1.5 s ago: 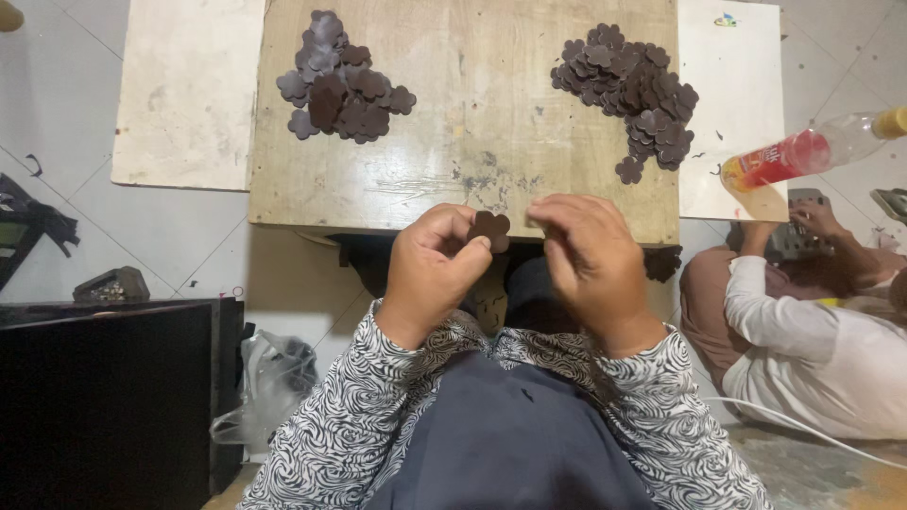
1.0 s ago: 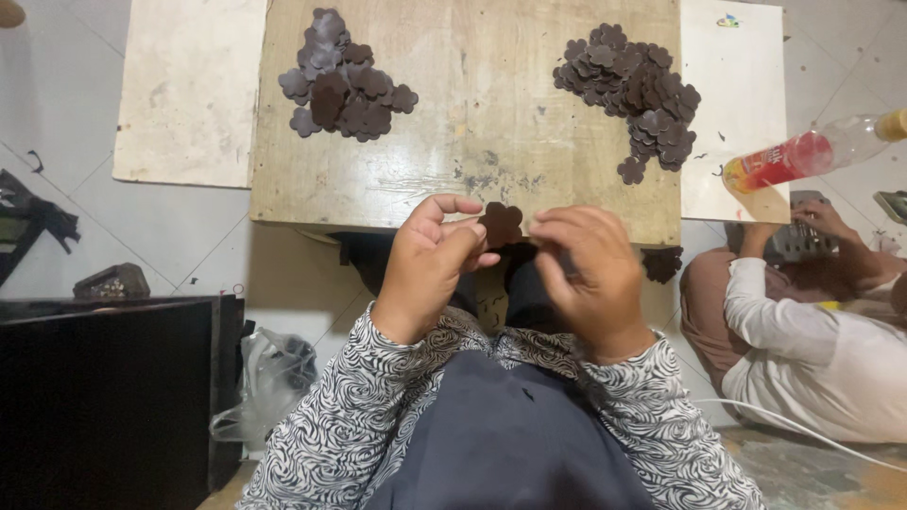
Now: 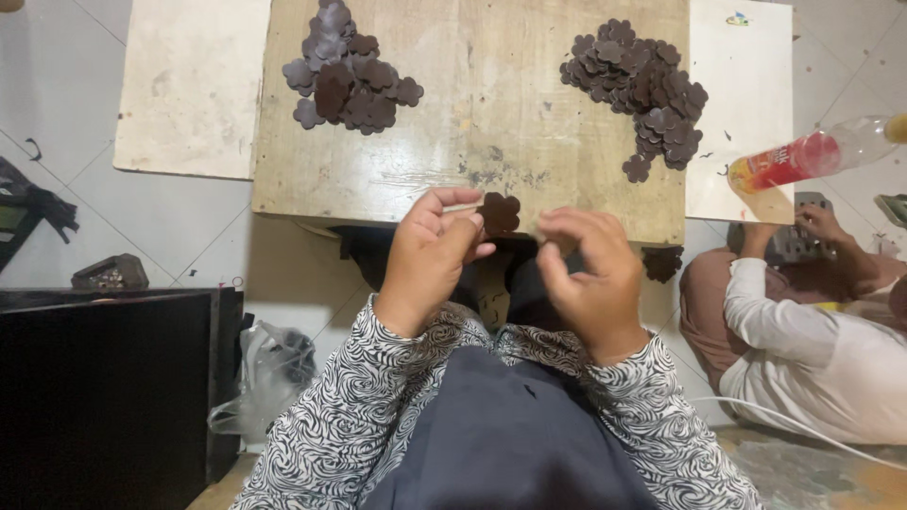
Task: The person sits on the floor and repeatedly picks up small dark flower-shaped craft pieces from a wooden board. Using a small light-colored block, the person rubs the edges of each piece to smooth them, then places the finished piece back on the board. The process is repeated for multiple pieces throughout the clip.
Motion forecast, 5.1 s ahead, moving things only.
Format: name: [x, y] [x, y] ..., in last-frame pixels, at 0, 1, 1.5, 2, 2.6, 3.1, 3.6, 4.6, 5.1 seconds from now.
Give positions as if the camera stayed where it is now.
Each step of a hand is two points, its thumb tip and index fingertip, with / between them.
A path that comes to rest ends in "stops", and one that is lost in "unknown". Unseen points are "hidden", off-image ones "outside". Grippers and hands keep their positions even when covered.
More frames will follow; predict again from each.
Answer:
small pale yellow block: [543, 227] [538, 221] [535, 218] hidden hidden hidden [537, 255] [598, 268] [593, 257]
dark brown flower piece: [499, 214] [505, 232] [502, 229] [504, 221] [502, 214] [507, 213] [404, 131] stops
dark brown flower piece: [636, 169] [636, 169] [636, 169] [636, 169] [636, 169] [636, 169] [636, 169] [611, 187] [585, 204]
left hand: [473, 220]/[475, 200] [490, 240]/[516, 215] [483, 236]/[509, 207] [483, 227]/[511, 198] [435, 191]/[510, 195] [441, 191]/[516, 200] [385, 127]/[361, 113] [601, 200]/[593, 191] [547, 248]/[567, 232]
right hand: [550, 239]/[547, 219] [531, 235]/[519, 208] [546, 234]/[544, 210] [512, 277]/[496, 264] [485, 261]/[481, 239] [494, 261]/[487, 245] [545, 260]/[543, 242] [609, 267]/[607, 253] [557, 258]/[552, 228]

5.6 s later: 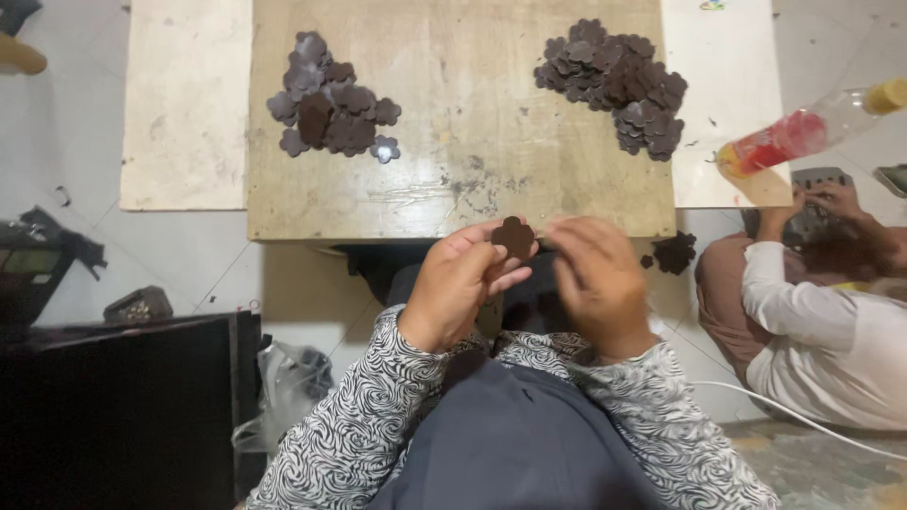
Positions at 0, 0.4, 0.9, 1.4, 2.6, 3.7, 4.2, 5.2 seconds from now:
small pale yellow block: [573, 242] [559, 228] [544, 236] [530, 246] [546, 255] hidden [549, 269] [553, 228]
dark brown flower piece: [513, 238] [507, 239] [505, 244] [500, 246] [501, 241] [488, 262] [514, 256] [510, 250]
left hand: [496, 250]/[519, 226] [488, 255]/[512, 232] [496, 254]/[522, 234] [483, 239]/[519, 229] [486, 238]/[511, 225] [500, 268]/[495, 215] [506, 259]/[504, 249] [495, 259]/[511, 238]
right hand: [557, 257]/[548, 230] [564, 252]/[555, 228] [532, 255]/[520, 234] [543, 265]/[542, 236] [539, 263]/[535, 234] [519, 275]/[510, 259] [545, 277]/[530, 249] [563, 249]/[553, 220]

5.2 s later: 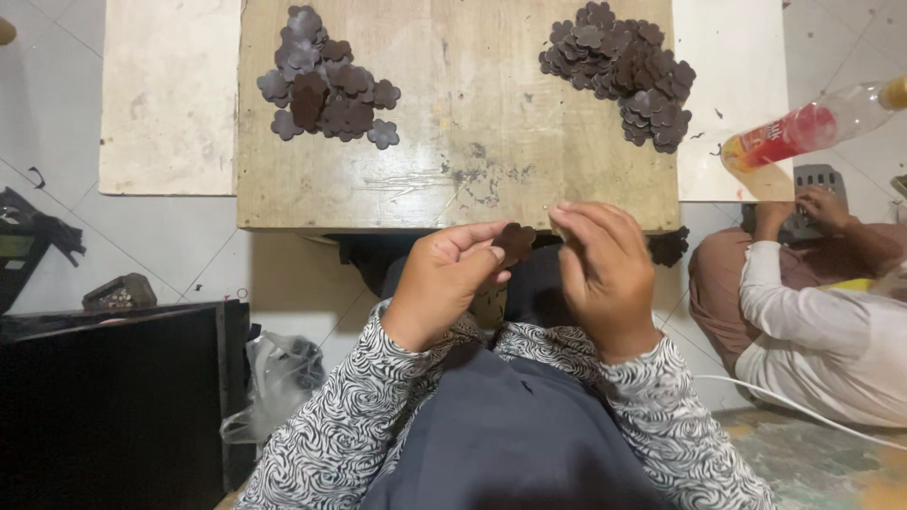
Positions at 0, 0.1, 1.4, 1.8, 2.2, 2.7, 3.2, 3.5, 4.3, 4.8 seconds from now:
small pale yellow block: [558, 220] [555, 223] [526, 254] [519, 248] [513, 243] [533, 252] [555, 249] [559, 253] [559, 255] [570, 254]
dark brown flower piece: [514, 242] [506, 244] [509, 240] [500, 240] [493, 240] [383, 124] stops
pile of dark brown flower pieces: [624, 69] [624, 69] [624, 69] [624, 69] [624, 69] [624, 69] [624, 69] [627, 70] [566, 133] [564, 133]
left hand: [496, 251]/[512, 229] [498, 252]/[515, 230] [493, 246]/[510, 226] [503, 263]/[507, 220] [497, 259]/[502, 213] [380, 137]/[330, 108] [593, 110]/[588, 87] [662, 96]/[628, 27] [590, 171]/[570, 120] [582, 177]/[576, 144]
right hand: [567, 241]/[559, 212] [538, 260]/[529, 238] [540, 275]/[541, 261] [518, 266]/[513, 254] [528, 269]/[528, 253] [537, 262]/[540, 246] [564, 254]/[566, 237] [561, 261]/[565, 242] [570, 259]/[570, 241] [582, 257]/[579, 240]

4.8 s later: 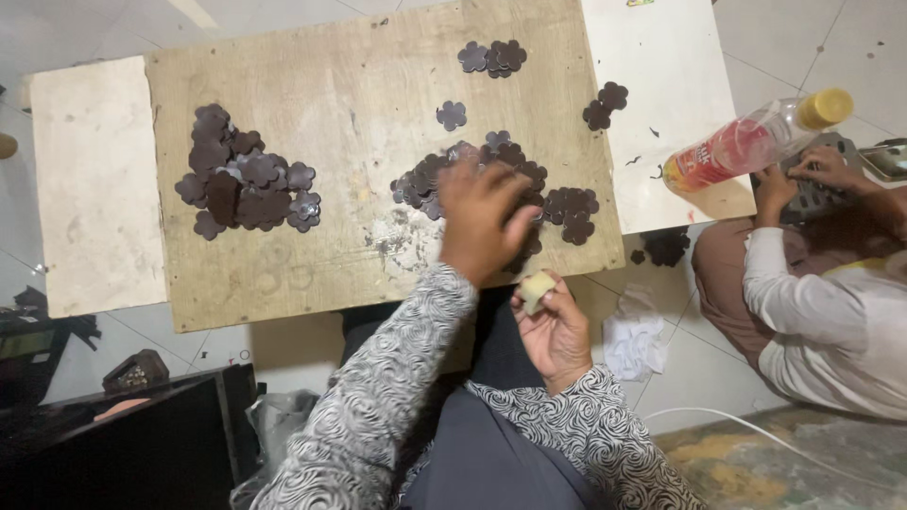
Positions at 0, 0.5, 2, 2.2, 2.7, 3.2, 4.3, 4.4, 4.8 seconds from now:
small pale yellow block: [536, 290] [574, 289] [427, 283] [396, 324] [445, 290] [434, 306] [410, 323] [430, 303] [471, 298]
dark brown flower piece: hidden hidden [411, 305] [407, 287] [407, 299] [415, 313] [410, 324] [414, 305] [410, 297]
left hand: [531, 212]/[517, 180] [565, 216]/[562, 210] [394, 322]/[396, 266] [388, 310]/[404, 261] [386, 313]/[405, 277] [401, 322]/[411, 290] [406, 324]/[394, 266] [394, 317]/[380, 260] [385, 311]/[385, 266]
right hand: [547, 293]/[544, 273] [587, 295]/[582, 276] [446, 292]/[427, 273] [418, 343]/[400, 327] [448, 296]/[453, 273] [441, 322]/[452, 290] [415, 328]/[412, 307] [424, 315]/[431, 287] [458, 297]/[471, 266]

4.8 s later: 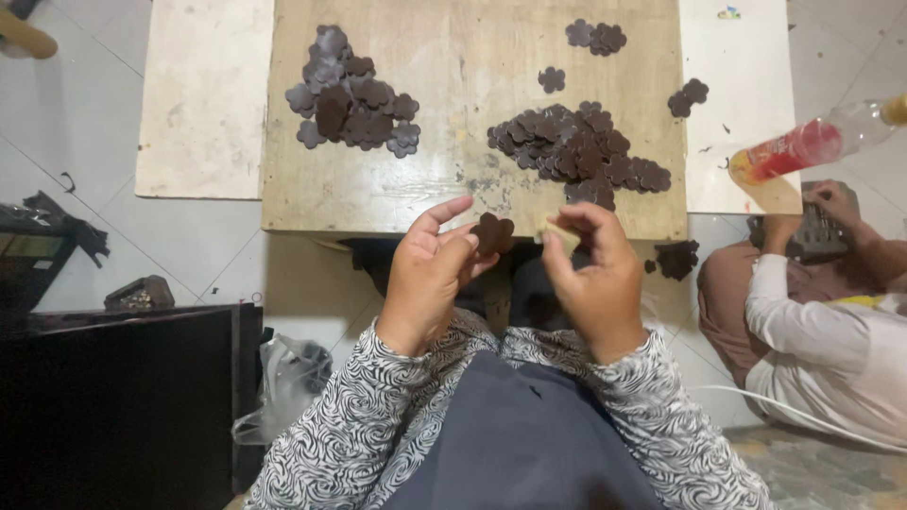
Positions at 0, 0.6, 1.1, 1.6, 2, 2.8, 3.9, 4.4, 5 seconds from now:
small pale yellow block: [560, 237] [552, 226] [545, 216] [525, 234] [510, 249] [531, 237] [508, 244] [561, 232] [526, 242]
dark brown flower piece: [492, 234] [502, 246] [501, 247] [499, 243] [491, 237] [491, 243] [494, 254] [503, 258] [495, 247]
left hand: [471, 240]/[469, 204] [494, 256]/[506, 215] [491, 258]/[504, 221] [483, 254]/[504, 220] [471, 241]/[491, 215] [473, 240]/[497, 220] [497, 273]/[509, 253] [477, 260]/[504, 252] [478, 251]/[500, 233]
right hand: [547, 234]/[565, 207] [528, 249]/[527, 229] [543, 226]/[558, 194] [529, 251]/[549, 223] [512, 267]/[531, 242] [534, 247]/[556, 220] [513, 255]/[528, 226] [554, 238]/[580, 209] [530, 253]/[559, 225]

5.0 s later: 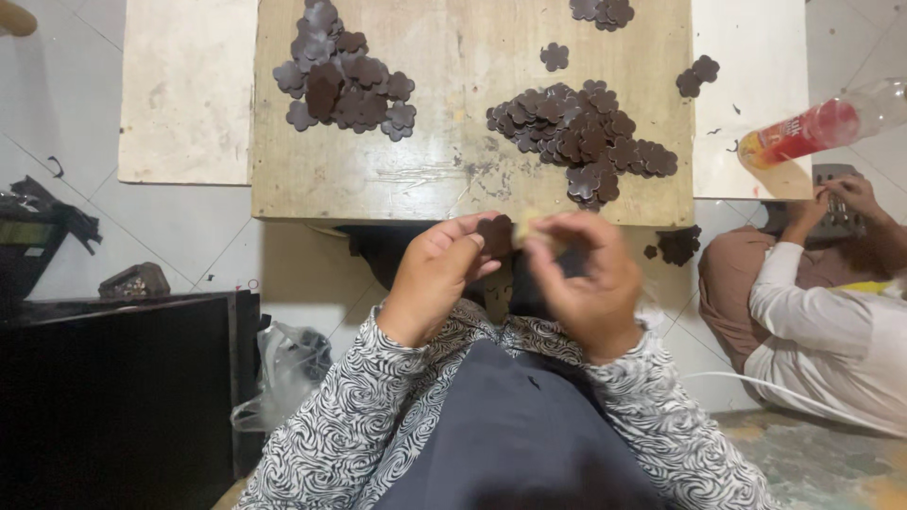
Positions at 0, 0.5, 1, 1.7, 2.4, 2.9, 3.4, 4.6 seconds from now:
small pale yellow block: [527, 229] [542, 242] [549, 241] [546, 251] [599, 194] [550, 174] [495, 207] [545, 175]
dark brown flower piece: [495, 235] [402, 145] [367, 130] stops
dark brown flower piece: hidden hidden hidden hidden [531, 184] [518, 212] [500, 192] [496, 216]
left hand: [477, 238]/[499, 220] [389, 154]/[394, 150] [500, 144]/[488, 118] [549, 110]/[537, 108] [518, 193]/[525, 165] [505, 222]/[521, 193] [480, 200]/[508, 193] [471, 212]/[494, 194]
right hand: [531, 242]/[561, 212] [544, 247]/[565, 215] [564, 246]/[568, 229] [565, 247]/[568, 231] [622, 203]/[631, 184] [555, 194]/[579, 160] [507, 225]/[520, 196] [549, 191]/[577, 154]

